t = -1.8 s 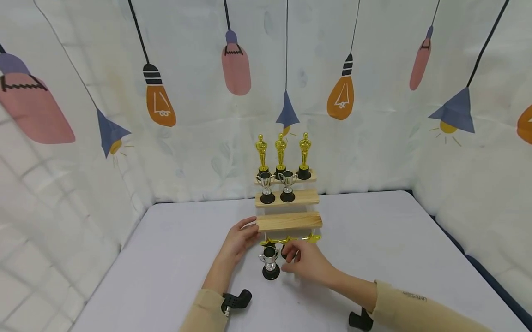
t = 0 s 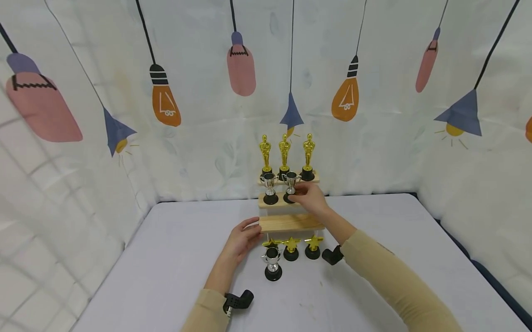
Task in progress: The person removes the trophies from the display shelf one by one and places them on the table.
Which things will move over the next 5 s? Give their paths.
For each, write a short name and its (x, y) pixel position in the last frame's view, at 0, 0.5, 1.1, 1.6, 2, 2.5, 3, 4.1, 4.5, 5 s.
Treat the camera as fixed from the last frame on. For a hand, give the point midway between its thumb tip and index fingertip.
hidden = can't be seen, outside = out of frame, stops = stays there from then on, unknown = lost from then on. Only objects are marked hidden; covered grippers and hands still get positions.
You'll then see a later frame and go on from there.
silver cup trophy: (290, 187) (291, 188) (291, 192) (291, 202) (291, 215) (293, 231) (297, 244) (296, 266) stops
right hand: (283, 192) (282, 194) (282, 199) (281, 208) (281, 222) (284, 241) (288, 254) (288, 276) (287, 275) (286, 272)

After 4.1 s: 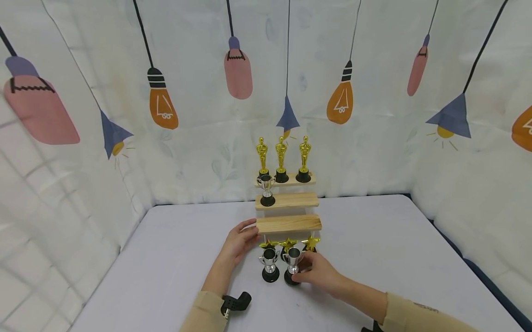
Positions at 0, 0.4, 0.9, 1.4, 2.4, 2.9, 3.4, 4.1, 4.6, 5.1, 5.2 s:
right hand: (286, 277) (285, 276) (284, 273) (292, 262) (282, 217) (268, 209) (264, 201) (258, 196) (258, 196) (257, 199) (256, 201)

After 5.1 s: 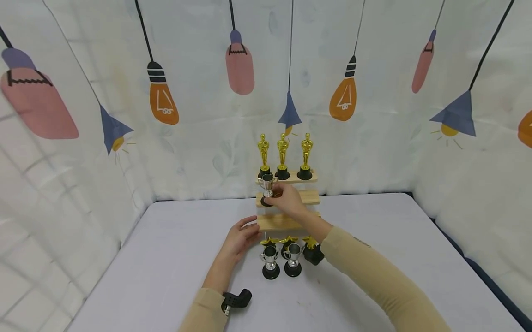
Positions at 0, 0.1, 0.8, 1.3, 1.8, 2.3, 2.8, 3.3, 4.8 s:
silver cup trophy: (268, 190) (267, 192) (265, 195) (270, 198) (272, 207) (278, 213) (285, 219) (290, 222) (322, 251)
right hand: (258, 197) (257, 199) (255, 201) (260, 205) (262, 214) (268, 222) (275, 228) (279, 230) (311, 260)

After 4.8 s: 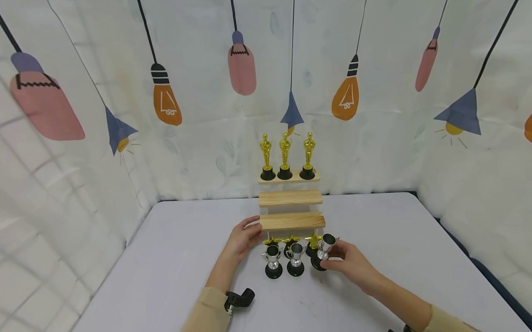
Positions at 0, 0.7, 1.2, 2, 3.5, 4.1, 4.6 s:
silver cup trophy: (324, 251) (320, 259) stops
right hand: (313, 260) (312, 269) (311, 270) (322, 263) (314, 192) (308, 173) (301, 167)

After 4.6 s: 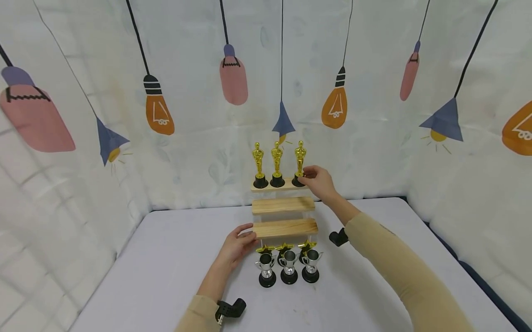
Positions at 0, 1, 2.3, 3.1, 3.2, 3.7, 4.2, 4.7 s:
gold statuette trophy: (300, 164) (297, 166) (293, 186) (286, 206) (285, 208) (284, 221) (284, 232) (282, 240)
right hand: (293, 174) (290, 177) (281, 200) (276, 220) (275, 222) (273, 235) (274, 248) (271, 254)

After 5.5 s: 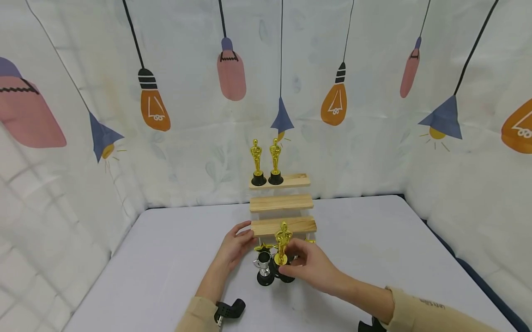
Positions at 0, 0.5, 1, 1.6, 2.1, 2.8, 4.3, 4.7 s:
gold statuette trophy: (282, 251) (278, 263) (270, 277) (268, 288) (266, 292) (263, 285) stops
right hand: (271, 264) (268, 278) (261, 291) (259, 302) (258, 304) (254, 300) (271, 276) (276, 258)

